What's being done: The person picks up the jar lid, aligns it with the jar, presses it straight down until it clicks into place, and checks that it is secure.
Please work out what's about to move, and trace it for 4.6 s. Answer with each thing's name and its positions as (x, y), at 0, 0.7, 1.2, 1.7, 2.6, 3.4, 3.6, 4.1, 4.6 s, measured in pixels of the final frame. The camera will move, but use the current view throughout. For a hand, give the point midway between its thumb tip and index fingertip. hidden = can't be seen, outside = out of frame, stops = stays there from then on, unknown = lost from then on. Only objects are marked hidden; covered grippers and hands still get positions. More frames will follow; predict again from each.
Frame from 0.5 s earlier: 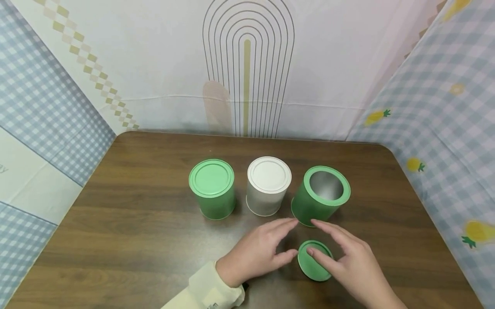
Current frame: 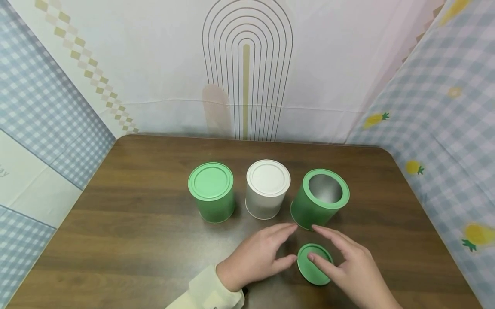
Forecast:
right hand: (312, 240) (315, 245) (316, 250) (317, 256) (319, 261) (323, 267) (323, 266) (320, 264) (319, 262)

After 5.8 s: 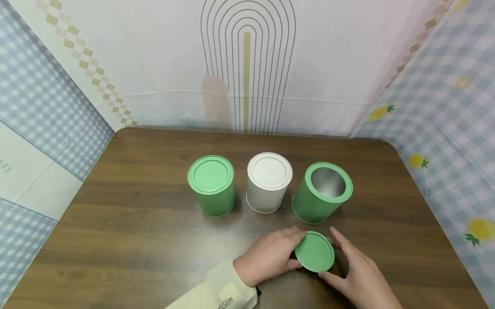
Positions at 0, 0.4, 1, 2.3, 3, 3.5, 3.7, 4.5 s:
round green jar lid: (315, 251) (314, 248) (315, 244) (317, 242) (319, 237) (321, 235) (320, 235) (323, 232)
left hand: (305, 247) (306, 244) (309, 241) (309, 239) (309, 235) (309, 234) stops
right hand: (326, 250) (326, 248) (329, 246) (332, 245) (335, 243) (338, 243) stops

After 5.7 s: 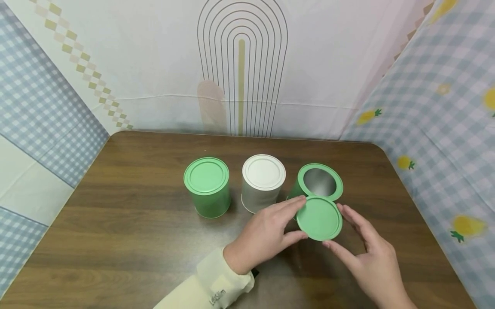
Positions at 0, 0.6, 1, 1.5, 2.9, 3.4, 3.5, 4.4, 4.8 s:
round green jar lid: (319, 218) (320, 212) (322, 208) (322, 205) (322, 192) (323, 188) (323, 187) (324, 180) (323, 179)
left hand: (309, 217) (311, 211) (312, 208) (312, 205) (313, 195) (313, 189) (314, 188) (314, 180) (314, 179)
right hand: (335, 227) (336, 221) (336, 216) (337, 212) (338, 200) (338, 195) (338, 194) (338, 185) (337, 184)

